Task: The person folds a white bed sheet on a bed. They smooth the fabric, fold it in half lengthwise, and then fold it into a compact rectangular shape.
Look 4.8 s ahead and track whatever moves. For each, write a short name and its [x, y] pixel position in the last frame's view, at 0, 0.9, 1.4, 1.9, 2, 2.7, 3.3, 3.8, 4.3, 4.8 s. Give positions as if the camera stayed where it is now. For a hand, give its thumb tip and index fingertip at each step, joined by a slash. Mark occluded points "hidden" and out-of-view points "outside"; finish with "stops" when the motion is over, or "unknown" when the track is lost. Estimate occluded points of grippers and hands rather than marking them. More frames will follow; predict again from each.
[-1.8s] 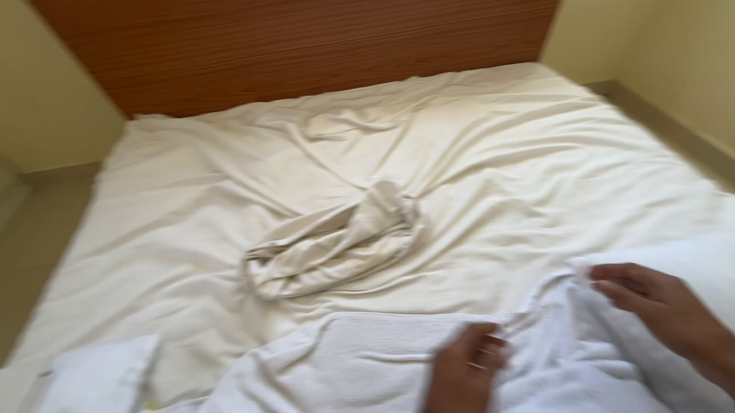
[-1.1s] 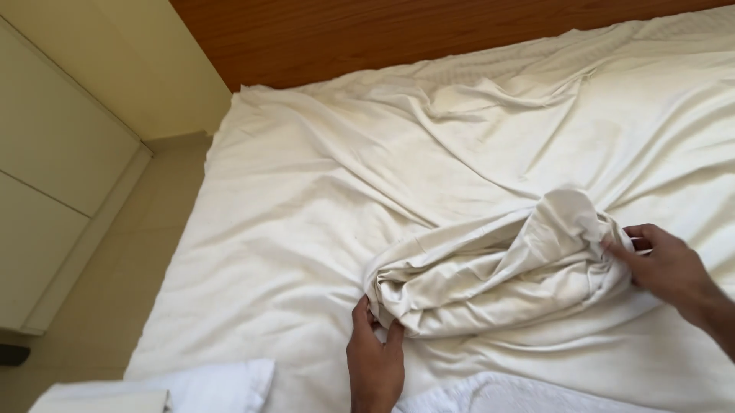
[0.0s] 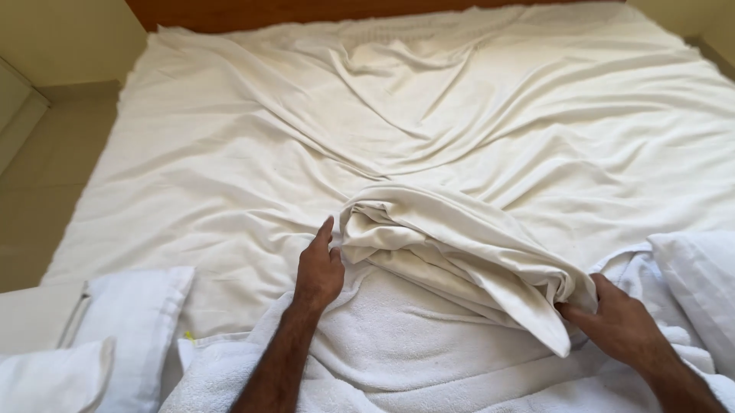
off-white striped sheet: [459, 255] [454, 287] [456, 267] [456, 284] [456, 285] [451, 276] [446, 291] [463, 315] [441, 288] [439, 180]
left hand: [337, 248]/[329, 222] [321, 319]/[304, 318] [320, 275]/[308, 244] [333, 300]/[323, 284] [316, 291]/[308, 280] [290, 276]/[286, 244] [308, 281]/[319, 269] [322, 273]/[345, 283] [307, 276]/[313, 254] [313, 247]/[283, 215]
right hand: [565, 303]/[587, 290] [577, 301]/[577, 281] [600, 274]/[604, 255] [581, 291]/[579, 265] [593, 281]/[600, 262] [610, 271]/[609, 244] [582, 277]/[568, 264] [592, 270]/[562, 270] [566, 273]/[562, 250] [613, 230]/[610, 206]

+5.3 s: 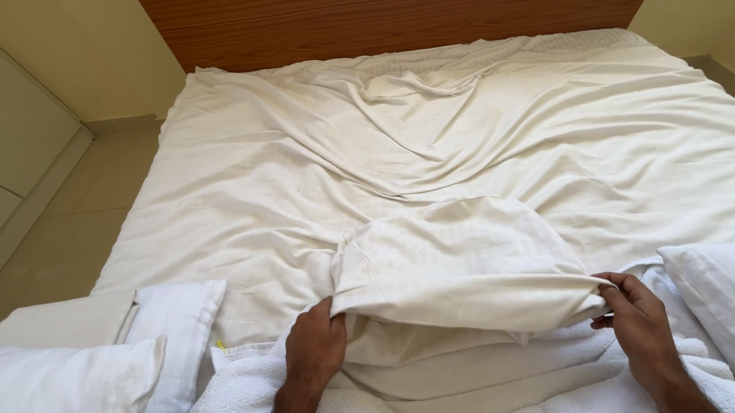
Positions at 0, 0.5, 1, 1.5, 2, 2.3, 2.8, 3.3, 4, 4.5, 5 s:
off-white striped sheet: [459, 278] [451, 298] [461, 291] [461, 318] [455, 317] [448, 316] [477, 320] [458, 317] [471, 317] [433, 314] [476, 258]
left hand: [343, 318]/[340, 313] [358, 313]/[334, 261] [358, 300]/[358, 291] [367, 288]/[360, 290] [354, 308]/[342, 272] [345, 314]/[343, 300] [384, 317]/[384, 301] [350, 286]/[346, 288] [388, 312]/[364, 277] [336, 292]/[324, 286] [371, 298]/[361, 278]
right hand: [605, 290]/[589, 284] [580, 287]/[558, 296] [557, 300]/[554, 303] [586, 271]/[570, 278] [549, 349]/[585, 331] [528, 352]/[538, 324] [606, 279]/[596, 279] [576, 296]/[568, 285] [570, 289]/[583, 286] [514, 348]/[512, 300] [577, 198]/[588, 191]

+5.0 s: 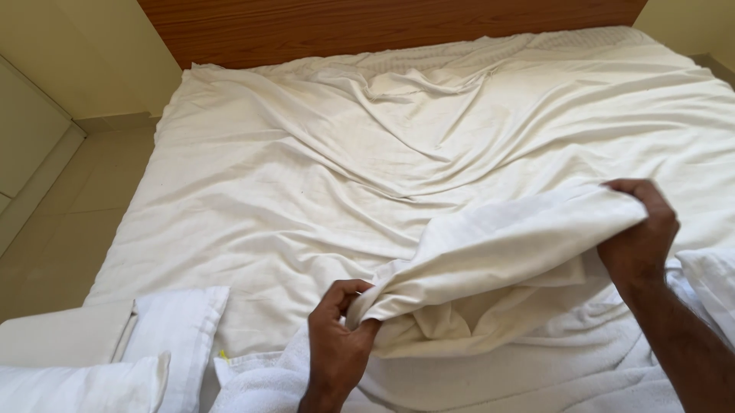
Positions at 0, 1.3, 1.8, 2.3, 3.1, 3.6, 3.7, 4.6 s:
off-white striped sheet: [494, 270] [465, 288] [470, 285] [474, 304] [473, 303] [473, 308] [470, 308] [478, 317]
left hand: [386, 311]/[374, 289] [364, 313]/[354, 280] [341, 314]/[338, 283] [381, 342]/[382, 326] [331, 317]/[328, 282] [362, 304]/[363, 307] [361, 296]/[367, 303] [389, 321]/[362, 301]
right hand: [597, 207]/[609, 200] [588, 310]/[571, 292] [605, 301]/[601, 277] [585, 307]/[585, 310] [600, 299]/[610, 288] [591, 299]/[580, 304] [586, 302]/[575, 300] [595, 294]/[569, 297]

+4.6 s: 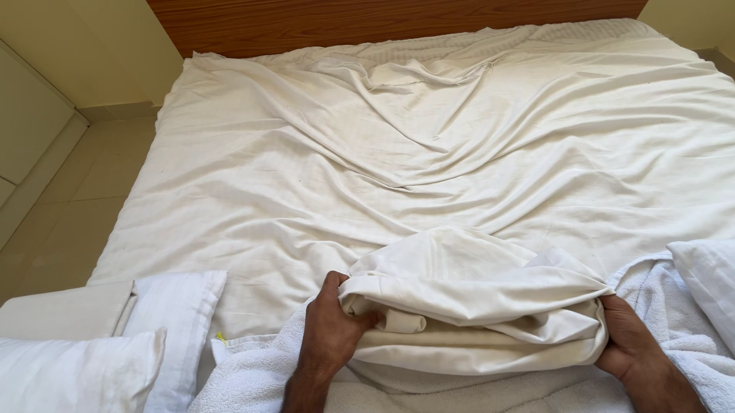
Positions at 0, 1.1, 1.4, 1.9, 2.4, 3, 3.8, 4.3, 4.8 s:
off-white striped sheet: [471, 304] [471, 297] [487, 299] [474, 301] [459, 305] [482, 317] [502, 319] [518, 326] [492, 338]
left hand: [382, 307]/[355, 288] [402, 334]/[377, 348] [443, 384]/[434, 372] [362, 274]/[352, 275] [338, 264]/[343, 250] [415, 390]/[422, 382] unknown
right hand: [588, 282]/[563, 285] [595, 283]/[584, 279] [560, 295]/[578, 276] [534, 308]/[538, 277] [519, 321]/[527, 319] [542, 248]/[524, 217] [513, 218]/[530, 211] [615, 242]/[603, 235] [580, 294]/[590, 291]

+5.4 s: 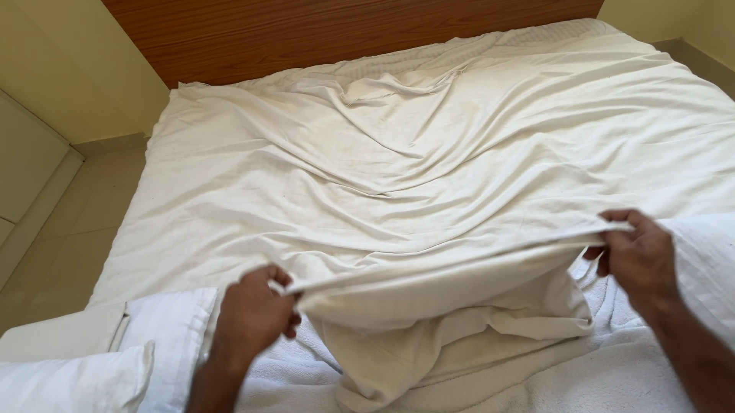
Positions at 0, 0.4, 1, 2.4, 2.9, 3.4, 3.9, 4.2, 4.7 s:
off-white striped sheet: [446, 312] [446, 130] [435, 281] [443, 294] [435, 295] [438, 295] [442, 299] [449, 299] [441, 316]
left hand: [293, 295]/[284, 285] [207, 167]/[184, 146] [320, 344]/[309, 314] [334, 309]/[342, 305] [357, 326]/[351, 318] [338, 323]/[337, 304] [365, 328]/[345, 301] [343, 322]/[333, 284] [349, 376]/[341, 341]
right hand: [610, 229]/[603, 217] [716, 130]/[690, 102] [564, 313]/[566, 306] [568, 302]/[577, 288] [528, 311]/[520, 276] [538, 288]/[541, 278] [542, 295]/[554, 279] [565, 276]/[573, 263] [543, 349]/[546, 318]

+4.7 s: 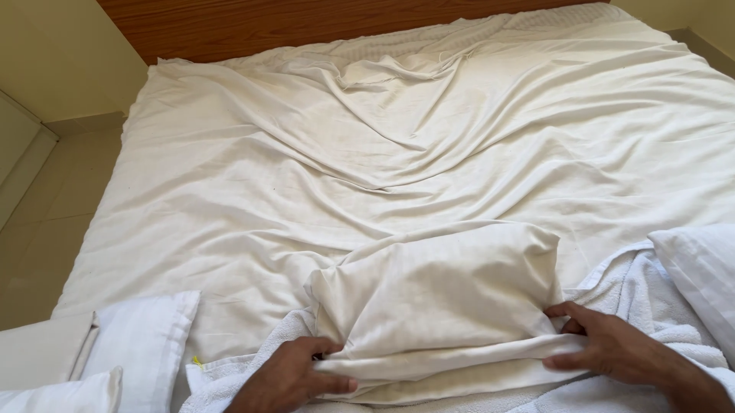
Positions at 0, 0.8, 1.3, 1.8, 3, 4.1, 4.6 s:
off-white striped sheet: [446, 315] [453, 313] [460, 317] [450, 321] [465, 326] [449, 303] [451, 293]
left hand: [348, 381]/[339, 341] [340, 304]/[337, 264] [338, 318]/[334, 305] [378, 347]/[365, 353] [362, 302]/[353, 294] [264, 271]/[258, 270] [239, 273]/[239, 275]
right hand: [550, 351]/[554, 317] [534, 268]/[527, 226] [578, 270]/[565, 266] [523, 290]/[513, 245] [529, 260]/[531, 246] [606, 231]/[592, 230] [620, 238]/[600, 243]

